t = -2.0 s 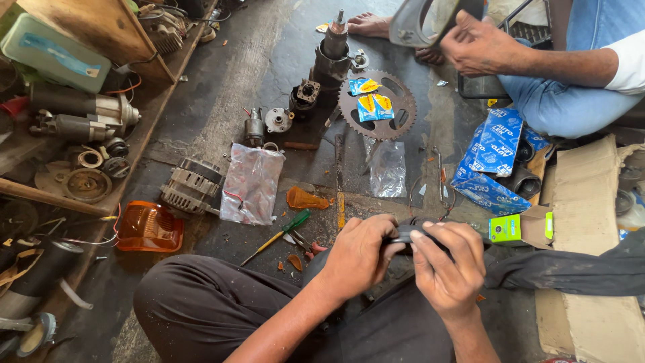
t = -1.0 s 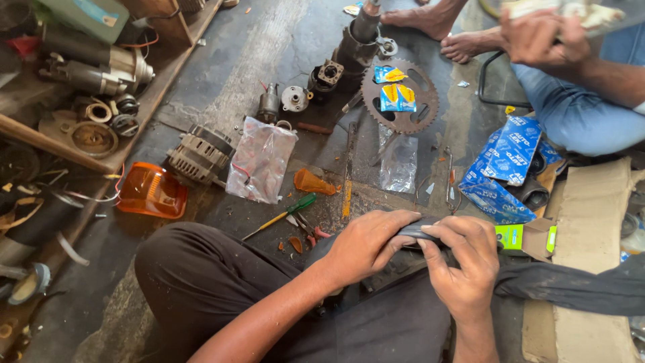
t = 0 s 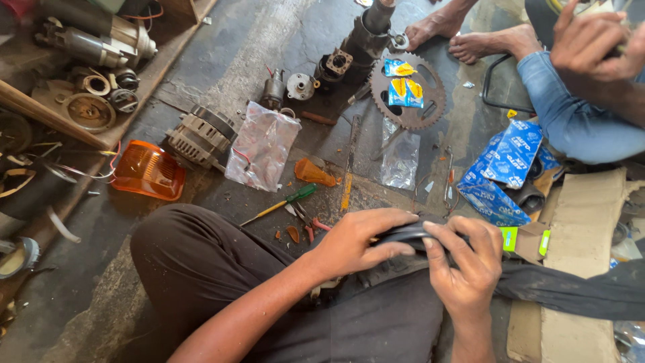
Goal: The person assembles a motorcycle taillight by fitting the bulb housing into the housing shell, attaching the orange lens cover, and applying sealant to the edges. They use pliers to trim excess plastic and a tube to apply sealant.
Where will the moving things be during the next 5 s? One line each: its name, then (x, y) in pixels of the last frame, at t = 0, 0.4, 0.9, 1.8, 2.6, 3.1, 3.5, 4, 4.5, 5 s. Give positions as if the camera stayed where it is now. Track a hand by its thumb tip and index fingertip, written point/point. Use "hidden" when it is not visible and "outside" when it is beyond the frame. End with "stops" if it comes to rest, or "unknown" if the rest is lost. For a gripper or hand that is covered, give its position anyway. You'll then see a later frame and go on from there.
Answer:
dark grey plastic housing shell: (411, 233) (414, 236) (420, 235) (437, 231) (435, 236) (436, 235) (433, 236) (429, 248) (418, 254) (406, 252)
left hand: (404, 251)/(409, 217) (402, 248)/(413, 219) (398, 247)/(411, 219) (412, 243)/(424, 218) (422, 249)/(415, 229) (421, 248)/(419, 224) (421, 249)/(418, 227) (415, 268)/(421, 230) (391, 277)/(390, 234) (353, 278)/(355, 232)
right hand: (423, 238)/(430, 225) (425, 243)/(431, 231) (431, 241)/(448, 237) (450, 240)/(456, 226) (444, 243)/(455, 230) (443, 243)/(458, 237) (435, 248)/(457, 240) (427, 256)/(440, 234) (441, 258)/(452, 241) (440, 254)/(449, 238)

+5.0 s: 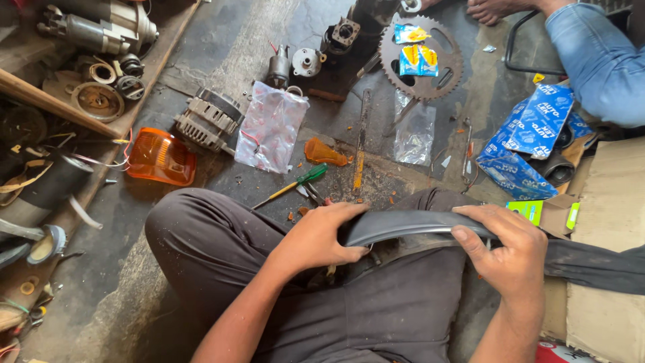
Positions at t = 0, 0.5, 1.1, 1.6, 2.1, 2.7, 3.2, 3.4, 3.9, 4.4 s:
dark grey plastic housing shell: (417, 224) (411, 223) (420, 217) (415, 213) (415, 211) (408, 205) (402, 209) (409, 211) (420, 209) (414, 214)
orange lens lamp with white bulb housing: hidden (344, 257) (354, 257) (346, 255) (360, 251) (358, 254) hidden hidden hidden hidden
left hand: (362, 252)/(364, 206) (350, 255)/(351, 211) (346, 256)/(352, 204) (327, 256)/(324, 237) (374, 239)/(366, 218) (382, 223)/(377, 204) (359, 235)/(347, 207) (367, 238)/(357, 210) (383, 235)/(376, 204) (367, 237)/(358, 218)
right hand: (453, 225)/(463, 208) (448, 222)/(459, 206) (458, 215)/(469, 200) (450, 207)/(461, 193) (442, 210)/(455, 194) (413, 216)/(432, 193) (410, 217)/(429, 197) (417, 225)/(432, 201) (408, 229)/(408, 204) (386, 231)/(389, 207)

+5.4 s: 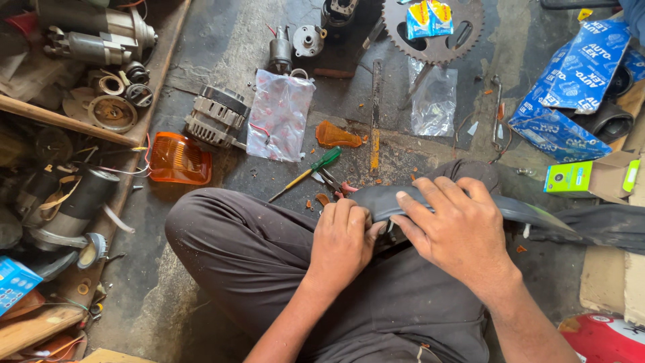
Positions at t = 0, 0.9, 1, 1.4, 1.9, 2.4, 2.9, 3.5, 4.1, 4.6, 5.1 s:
dark grey plastic housing shell: (438, 202) (431, 204) (434, 206) (437, 206) (433, 207) (436, 207) (427, 202) (428, 198) (430, 201) (426, 200) (424, 202)
left hand: (381, 224)/(367, 214) (373, 226)/(364, 214) (373, 226)/(359, 216) (366, 231)/(351, 206) (364, 234)/(351, 202) (363, 233)/(357, 210) (358, 228)/(351, 215) (363, 220)/(354, 210) (359, 220)/(340, 210) (345, 221)/(337, 201) (347, 229)/(342, 208)

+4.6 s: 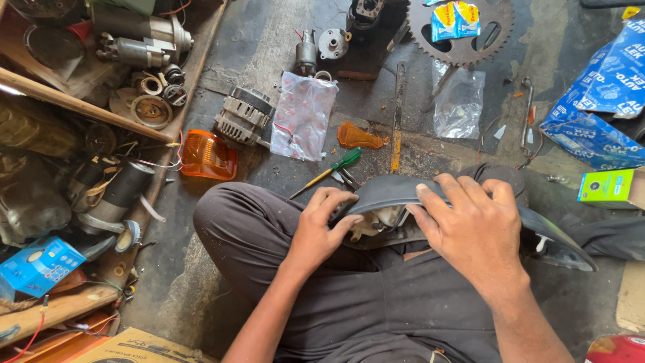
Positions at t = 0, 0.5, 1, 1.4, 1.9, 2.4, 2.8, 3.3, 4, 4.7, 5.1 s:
dark grey plastic housing shell: (438, 200) (436, 201) (441, 197) (420, 228) (409, 234) (426, 246) (444, 231) (480, 222) (420, 204) (414, 213) (411, 211)
orange lens lamp with white bulb housing: (377, 221) (379, 225) (377, 220) (362, 224) (347, 233) (350, 240) (357, 236) (381, 216) (356, 183) (355, 198) (356, 198)
left hand: (358, 218)/(351, 198) (360, 225)/(356, 204) (346, 218)/(344, 196) (345, 206)/(342, 192) (335, 219)/(332, 202) (335, 212)/(334, 201) (344, 206)/(342, 196) (375, 181)/(376, 169) (350, 145)/(346, 137) (352, 145)/(351, 136) (358, 144)/(358, 139)
right hand: (413, 207)/(424, 188) (418, 211)/(428, 191) (445, 197)/(459, 184) (408, 203)/(432, 190) (364, 219)/(366, 198) (353, 213)/(355, 200) (363, 208)/(362, 193) (395, 189)/(392, 172) (367, 151)/(371, 138) (359, 148)/(357, 137) (358, 149)/(356, 137)

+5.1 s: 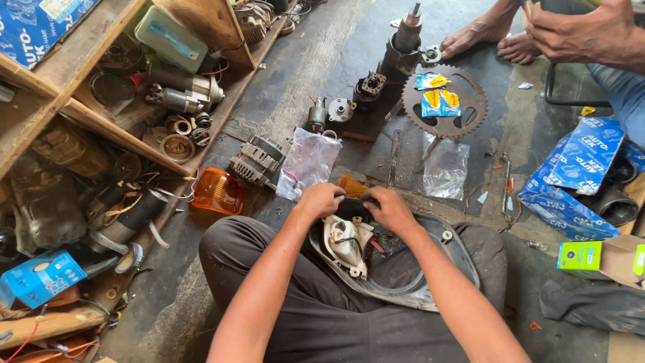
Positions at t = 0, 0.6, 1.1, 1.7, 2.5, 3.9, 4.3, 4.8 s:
dark grey plastic housing shell: (395, 258) (398, 260) (396, 261) (394, 253) (386, 244) (395, 256) (406, 252) (424, 259)
left hand: (352, 195)/(353, 190) (354, 195)/(358, 194) (350, 201)/(360, 200) (350, 207)/(358, 206) (330, 234)/(318, 221) (373, 267)/(347, 227) (385, 257)/(356, 217) (390, 248)/(360, 211)
right hand: (352, 198)/(350, 188) (350, 210)/(345, 200) (367, 215)/(363, 205) (400, 217)/(379, 208) (442, 270)/(448, 257) (405, 281)/(435, 270) (408, 278)/(426, 271) (337, 280)/(364, 231)

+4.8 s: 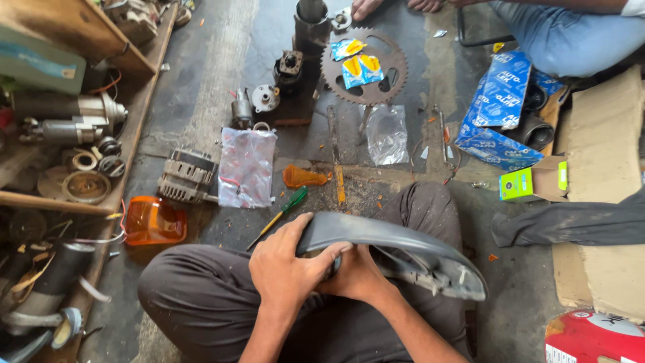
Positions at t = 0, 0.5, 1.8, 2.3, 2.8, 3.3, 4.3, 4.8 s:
dark grey plastic housing shell: (385, 242) (293, 173) (314, 198) (308, 197) (303, 188) (311, 194) (233, 172) (185, 167)
orange lens lamp with white bulb housing: hidden (418, 309) (486, 220) (492, 222) stops
pair of blue and yellow sealant sachets: (362, 71) (362, 71) (362, 71) (362, 71) (372, 86) (334, 152) stops
small sealant tube: hidden hidden hidden hidden hidden hidden (475, 172) (487, 190)
left hand: (347, 244)/(308, 213) (274, 190)/(223, 159) (298, 210)/(257, 166) (290, 204)/(250, 165) (285, 196)/(244, 157) (289, 199)/(251, 162) (196, 202)/(129, 202) (118, 226)/(38, 198)
right hand: (306, 286)/(321, 226) (451, 297)/(425, 250) (505, 216)/(521, 211) (398, 124)/(405, 107) (374, 97)/(374, 84) (407, 110)/(407, 103) (479, 163)/(476, 161) (483, 188)/(481, 183)

